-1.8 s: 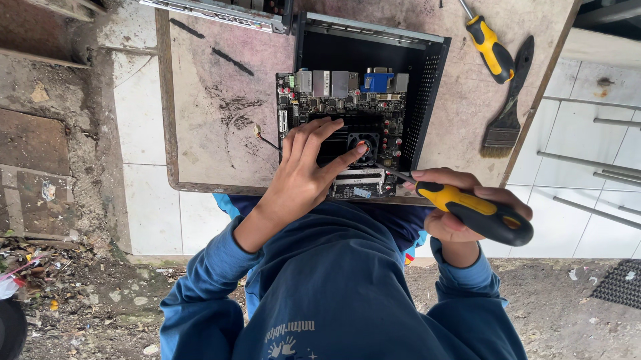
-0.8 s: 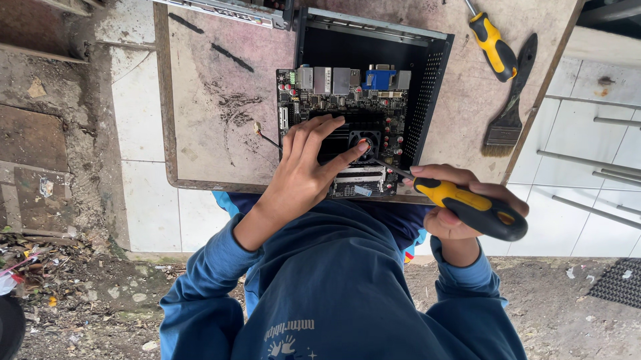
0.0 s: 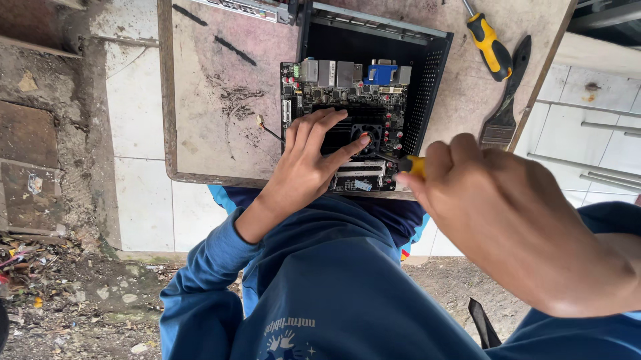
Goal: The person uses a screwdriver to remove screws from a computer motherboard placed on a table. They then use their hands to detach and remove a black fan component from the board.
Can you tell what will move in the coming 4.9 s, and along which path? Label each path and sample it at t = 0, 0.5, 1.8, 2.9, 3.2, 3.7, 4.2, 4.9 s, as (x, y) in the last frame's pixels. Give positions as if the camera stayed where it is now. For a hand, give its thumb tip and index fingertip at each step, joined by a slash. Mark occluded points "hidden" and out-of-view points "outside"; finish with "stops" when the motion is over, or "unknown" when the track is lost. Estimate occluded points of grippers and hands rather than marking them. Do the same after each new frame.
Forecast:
yellow and black screwdriver: (417, 167) (412, 172) (405, 173) (437, 179) hidden hidden hidden (405, 150)
computer motherboard: (344, 124) (344, 124) (344, 124) (344, 124) (345, 125) (346, 114) (343, 116) (304, 117)
small black cooling fan: (366, 138) (366, 138) (366, 138) (366, 139) (368, 139) (361, 128) (360, 132) (335, 134)
left hand: (331, 145)/(366, 135) (332, 145)/(365, 136) (330, 144)/(364, 134) (324, 148)/(368, 136) (330, 147)/(367, 136) (333, 138)/(358, 126) (259, 167)/(206, 159) (286, 175)/(286, 166)
right hand: (405, 184)/(467, 189) (416, 163)/(458, 168) (407, 196)/(438, 196) (501, 196)/(427, 184) (471, 183)/(450, 211) (441, 170)/(401, 164) (424, 187)/(463, 213) (405, 165)/(405, 135)

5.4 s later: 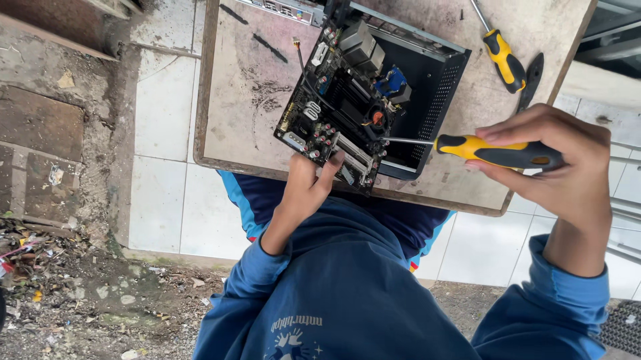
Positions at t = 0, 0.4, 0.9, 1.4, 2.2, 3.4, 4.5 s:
yellow and black screwdriver: (476, 149) (473, 141) (441, 160) (444, 152) (416, 140) (415, 126) (509, 145)
small black cooling fan: (378, 118) (380, 118) (375, 120) (374, 120) (360, 118) (372, 123) (373, 128)
left hand: (341, 156)/(305, 179) (357, 172)/(330, 183) (351, 169)/(329, 182) (350, 170)/(327, 187) (322, 172)/(312, 180) (365, 138)/(393, 109) (363, 138)/(395, 111)
right hand: (469, 171)/(487, 138) (472, 157)/(476, 128) (483, 184)/(459, 161) (448, 172)/(478, 149) (426, 155)/(424, 141) (403, 147)/(420, 112) (532, 149)/(544, 153)

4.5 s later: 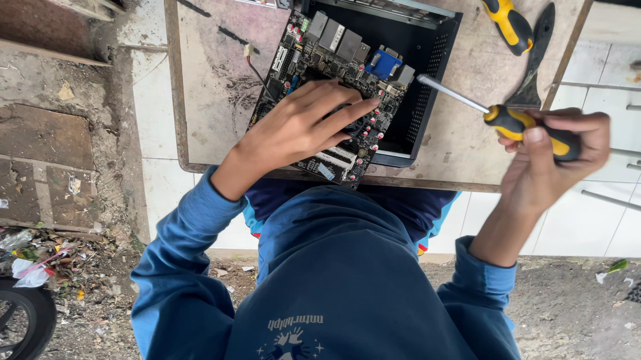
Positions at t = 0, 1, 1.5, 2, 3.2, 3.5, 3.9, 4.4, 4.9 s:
yellow and black screwdriver: (509, 122) (416, 123) (420, 122) (451, 127) (398, 110) (381, 135) (387, 144) (461, 74) (490, 87)
small black cooling fan: (351, 120) (327, 113) (348, 110) (346, 107) (347, 113) (348, 113) (348, 113) (350, 111) (347, 127)
left hand: (346, 129)/(372, 98) (336, 129)/(336, 93) (352, 118)/(364, 91) (342, 123)/(362, 88) (346, 130)/(366, 92) (342, 129)/(355, 103) (339, 130)/(354, 103) (337, 126)/(344, 91) (338, 121)/(346, 126)
right hand: (535, 125)/(551, 127) (425, 143)/(424, 118) (429, 140)/(424, 120) (433, 134)/(428, 132) (348, 140)/(375, 122) (353, 128)/(369, 122) (363, 138)/(369, 135) (442, 80)/(451, 83) (462, 78)/(466, 83)

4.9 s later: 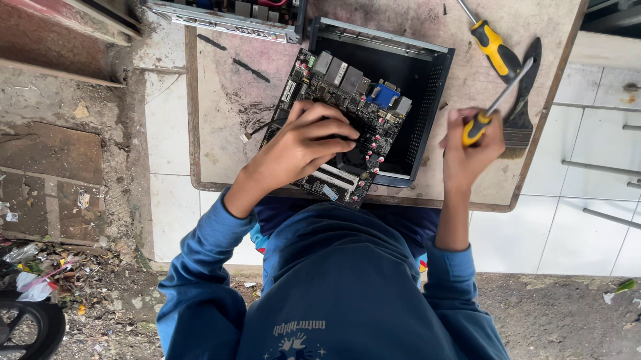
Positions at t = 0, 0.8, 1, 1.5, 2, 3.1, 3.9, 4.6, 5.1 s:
yellow and black screwdriver: (483, 118) (374, 158) (387, 148) (395, 121) (386, 132) (366, 142) (365, 144) (366, 149) (367, 143)
small black cooling fan: (352, 154) (352, 160) (358, 152) (363, 142) (354, 147) (348, 149) stops
left hand: (343, 148)/(351, 153) (324, 130)/(335, 133) (318, 127)/(329, 132) (324, 175)/(321, 168) (268, 136)/(286, 132) (317, 155)/(315, 142) (340, 169)/(344, 109) (334, 164)/(345, 120) (330, 163)/(343, 129)
right hand: (457, 109)/(461, 114) (347, 166)/(361, 140) (353, 163)/(373, 134) (376, 132)/(380, 118) (364, 143)/(371, 133) (338, 157)/(358, 132) stops

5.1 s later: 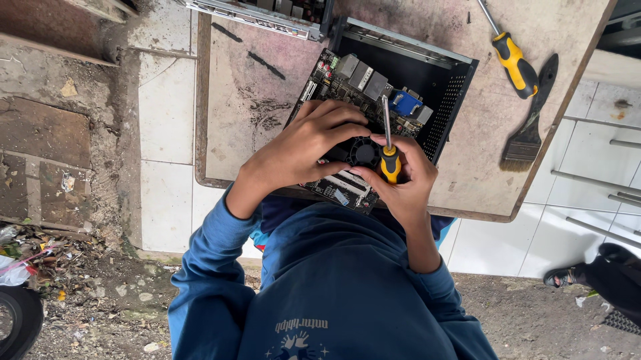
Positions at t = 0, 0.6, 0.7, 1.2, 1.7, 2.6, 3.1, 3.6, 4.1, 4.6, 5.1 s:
yellow and black screwdriver: (390, 152) (395, 161) (396, 164) (397, 158) (394, 158) (397, 167) (393, 166) (396, 162) (495, 141) (483, 124) (476, 127)
small black cooling fan: (365, 154) (365, 153) (366, 154) (366, 151) (366, 152) (366, 149) (364, 151) (365, 148) (365, 144) (376, 145) (375, 148)
left hand: (348, 168)/(365, 136) (339, 166)/(363, 127) (342, 166)/(361, 125) (345, 166)/(361, 125) (347, 170)/(367, 128) (353, 166)/(369, 121) (353, 167)/(369, 122) (361, 168)/(364, 162) (363, 167)/(371, 159) (372, 160)/(374, 160) (373, 161)/(376, 163)
right hand: (357, 163)/(380, 140) (365, 166)/(388, 148) (365, 165)/(388, 149) (365, 165)/(391, 146) (365, 165)/(388, 143) (363, 165)/(388, 146) (365, 166)/(387, 146) (364, 169)/(390, 142) (479, 136)/(496, 125) (481, 118)/(500, 103) (450, 130)/(462, 137)

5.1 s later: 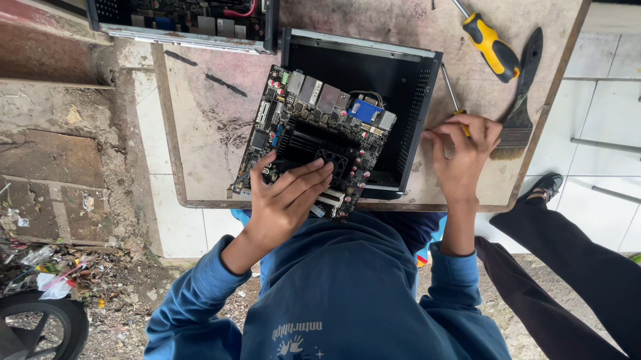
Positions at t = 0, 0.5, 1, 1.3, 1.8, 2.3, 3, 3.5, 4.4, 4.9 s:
yellow and black screwdriver: (460, 114) (460, 114) (460, 114) (460, 114) (460, 114) (460, 114) (400, 220) (401, 221) (428, 223) (406, 226)
computer motherboard: (312, 142) (311, 145) (304, 149) stops
small black screw: (425, 134) (365, 180) (325, 184) (324, 180) (327, 179) hidden hidden hidden hidden hidden
left hand: (329, 179)/(332, 181) (328, 181)/(329, 185) (322, 182)/(325, 184) (320, 182)/(325, 184) (321, 183)/(326, 185) (323, 184)/(326, 186) (320, 187)/(321, 189) (321, 185)/(323, 189) stops
right hand: (425, 126)/(438, 133) (366, 177)/(372, 177) (341, 184)/(327, 183) (336, 188)/(324, 181) (338, 187)/(328, 179) (427, 146)/(435, 135) (405, 240)/(412, 223) (407, 241)/(415, 224) (445, 258)/(451, 217) (411, 261)/(434, 214)

